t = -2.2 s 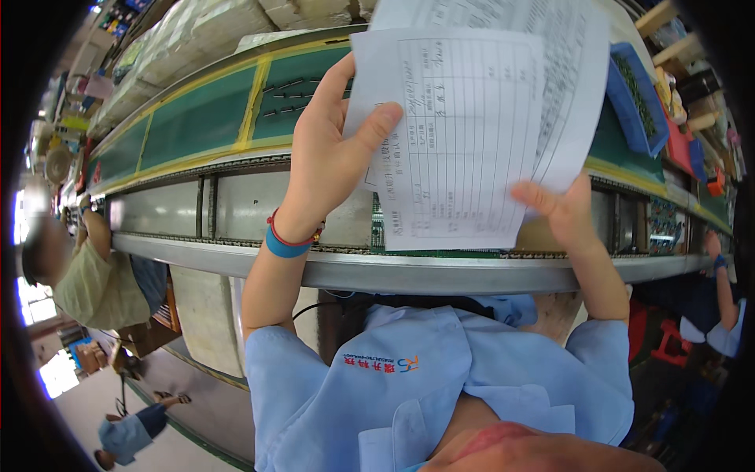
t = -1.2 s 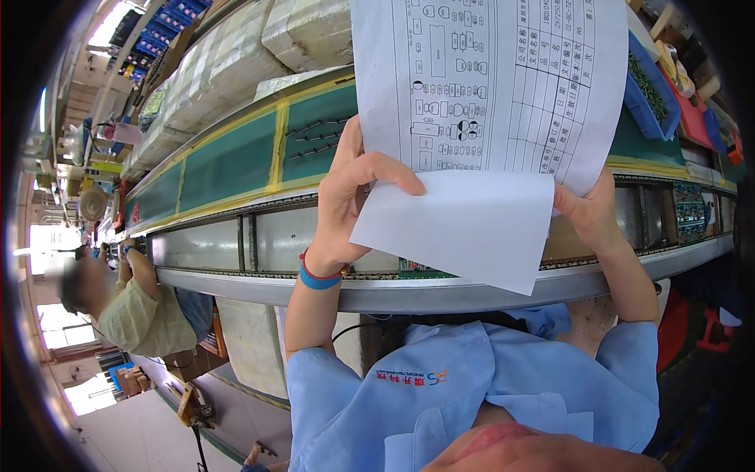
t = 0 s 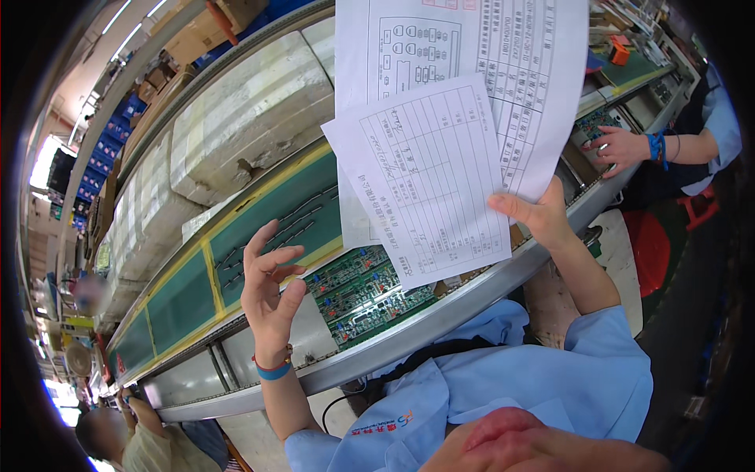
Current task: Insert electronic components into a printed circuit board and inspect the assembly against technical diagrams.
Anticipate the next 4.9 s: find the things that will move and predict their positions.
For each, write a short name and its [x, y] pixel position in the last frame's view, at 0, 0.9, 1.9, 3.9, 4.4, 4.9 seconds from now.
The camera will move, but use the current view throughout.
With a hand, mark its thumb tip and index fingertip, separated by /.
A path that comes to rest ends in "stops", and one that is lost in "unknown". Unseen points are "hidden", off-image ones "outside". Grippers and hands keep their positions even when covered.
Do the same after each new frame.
stack of printed paper sheets: [454, 136] [570, 85] [588, 54] hidden hidden hidden
left hand: [304, 282]/[291, 248] [291, 268]/[284, 246] [292, 247]/[285, 233] [286, 258]/[296, 240] [309, 233]/[315, 224] [320, 251]/[332, 238]
right hand: [494, 202]/[488, 169] [587, 125]/[583, 112] [598, 61]/[597, 63] unknown

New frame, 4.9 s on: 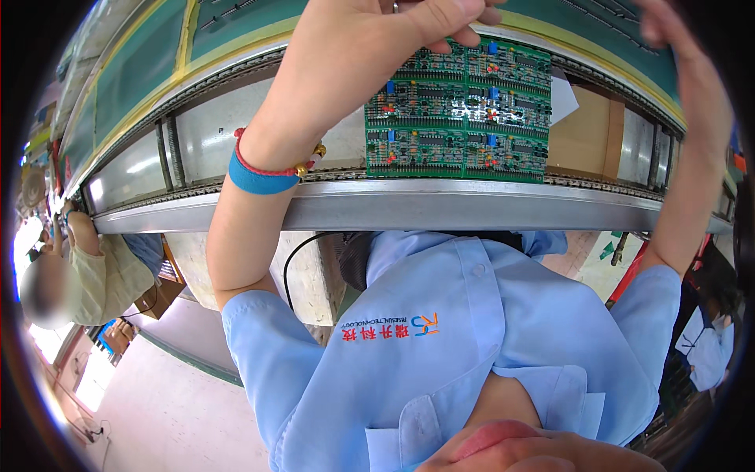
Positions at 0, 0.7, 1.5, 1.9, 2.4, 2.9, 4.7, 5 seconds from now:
small green capacitor: hidden hidden [491, 50] [539, 97] [536, 92] [519, 69] [498, 69] hidden
left hand: outside [487, 42]/[501, 33] [458, 64]/[463, 50] [475, 44]/[472, 27] outside outside outside [424, 5]/outside
right hand: [626, 9]/outside [480, 15]/outside [506, 55]/[507, 31] [540, 106]/[537, 90] [540, 97]/[541, 87] [530, 73]/[537, 68] [509, 69]/[518, 65] [511, 69]/[518, 64]

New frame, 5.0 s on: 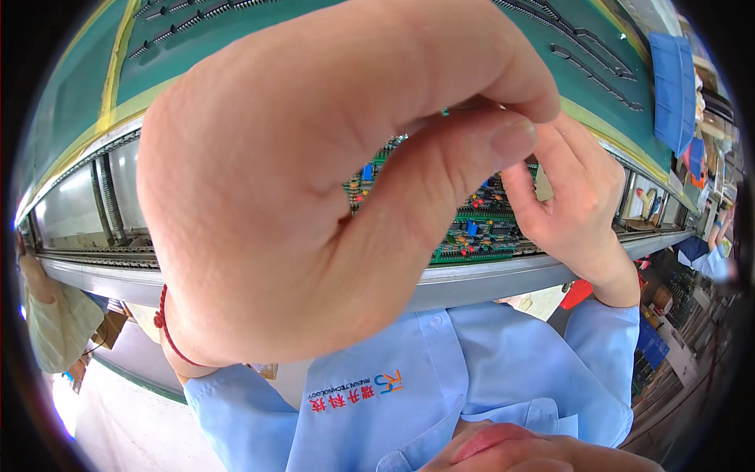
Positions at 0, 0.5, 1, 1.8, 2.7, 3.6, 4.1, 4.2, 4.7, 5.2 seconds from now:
handful of green capacitors: hidden hidden hidden hidden hidden [427, 133] [457, 180] [451, 178] [424, 99] hidden
small green capacitor: hidden hidden hidden hidden hidden [547, 151] [562, 208] [559, 210] [495, 192] [491, 193]
left hand: [481, 108]/[473, 71] [422, 70]/[418, 44] [422, 24]/[406, 3] [494, 36]/[501, 40] [444, 26]/[524, 57] [534, 170]/[518, 132] [545, 209]/[523, 202] [538, 200]/[518, 195] [454, 93]/[471, 79] [453, 73]/[484, 83]
right hand: [512, 145]/[524, 144] [511, 141]/[522, 142] [586, 112]/[593, 100] [669, 68]/[667, 71] [487, 138]/[464, 114] [550, 158]/[558, 138] [550, 213]/[582, 186] [552, 219]/[581, 194] [499, 195]/[513, 188] [499, 202]/[509, 189]

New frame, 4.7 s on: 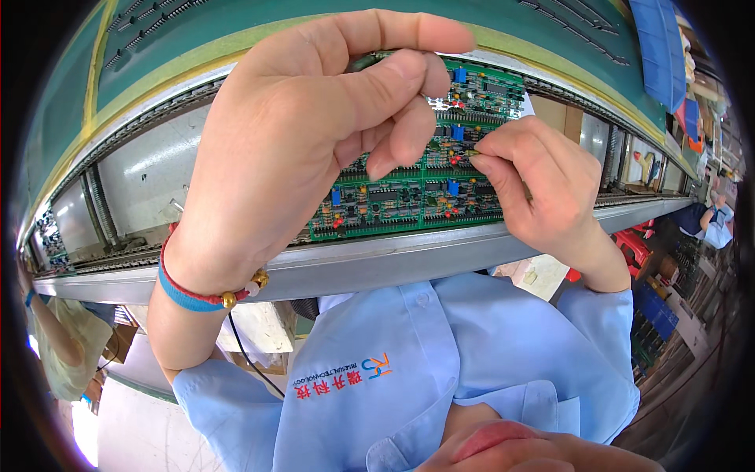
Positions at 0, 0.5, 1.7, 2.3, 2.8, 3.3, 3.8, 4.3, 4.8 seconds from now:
handful of green capacitors: [368, 60] hidden [370, 88] [389, 119] [405, 133] [377, 82] hidden hidden hidden
small green capacitor: hidden hidden hidden [515, 116] [526, 147] [469, 206] [461, 204] [455, 198] hidden
left hand: [394, 44]/[421, 34] [387, 21]/[435, 34] [476, 49]/[480, 77] [490, 108]/[489, 128] [505, 148]/[490, 142] [354, 73]/[401, 98] [411, 31]/[436, 62] [405, 47]/[433, 84] [476, 35]/[475, 125]
right hand: [478, 158]/[491, 148] [479, 166]/[487, 149] [514, 141]/[531, 96] [512, 119]/[528, 96] [520, 148]/[534, 125] [485, 208]/[484, 195] [486, 213]/[477, 194] [492, 220]/[479, 199] [478, 107]/[493, 37]

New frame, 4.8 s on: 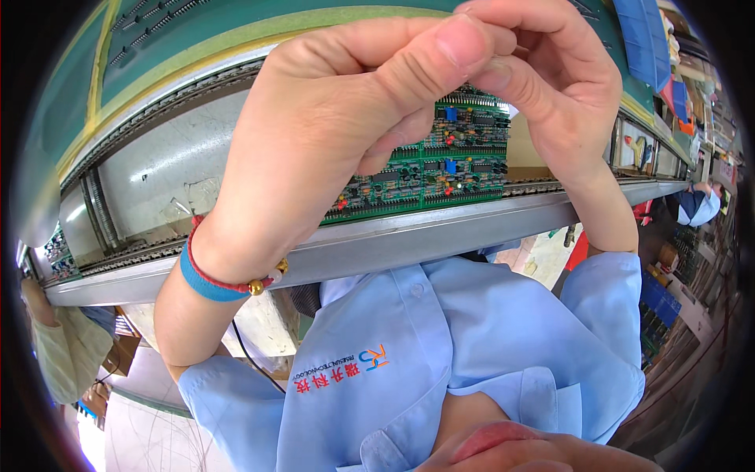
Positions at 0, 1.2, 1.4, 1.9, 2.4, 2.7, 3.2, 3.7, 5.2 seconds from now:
small green capacitor: hidden hidden [516, 33] [488, 26] [500, 49] [492, 34] [375, 68] [346, 76] hidden
left hand: [450, 10]/[457, 91] [456, 33]/[440, 39] [481, 48]/[470, 55] [469, 38]/[458, 37] [459, 73]/[444, 50] [467, 45]/[459, 58] [195, 7]/outside outside [320, 14]/[331, 34]
right hand: [459, 73]/[466, 13] [513, 26]/[482, 3] [525, 33]/[507, 5] [483, 34]/[494, 4] [492, 50]/[507, 29] [508, 43]/[506, 6] [404, 63]/[383, 49] [369, 68]/[358, 59] [377, 20]/outside

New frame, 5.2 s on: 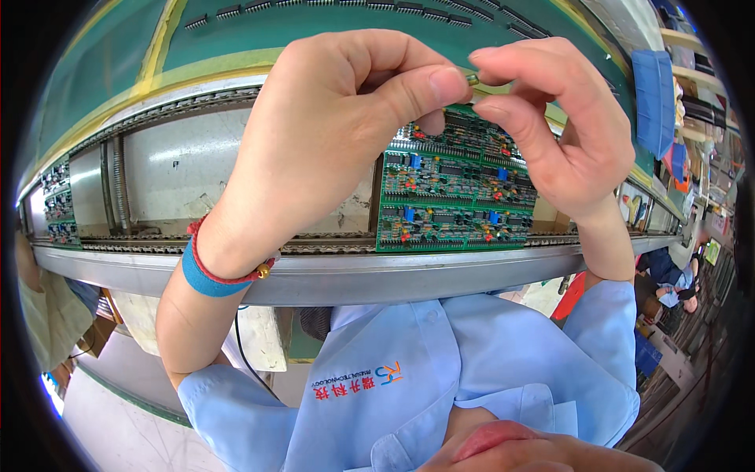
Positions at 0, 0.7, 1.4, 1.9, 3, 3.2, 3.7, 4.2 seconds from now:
small green capacitor: [472, 80] [441, 187] [425, 181] hidden hidden hidden hidden hidden
small green capacitor: hidden hidden hidden hidden [503, 139] [503, 137] [506, 145] [515, 187]
left hand: [462, 79]/[447, 91] [416, 57]/[397, 19] [430, 46]/[413, 26] [423, 63]/[407, 56] [482, 142]/[467, 145] [473, 146]/[473, 128] [460, 145]/[465, 130] [430, 131]/[433, 151]
right hand: [489, 94]/[486, 50] [446, 194]/[456, 182] [436, 184]/[441, 171] [447, 190]/[437, 169] [500, 133]/[507, 116] [504, 140]/[517, 128] [503, 144]/[517, 136] [504, 183]/[506, 166]

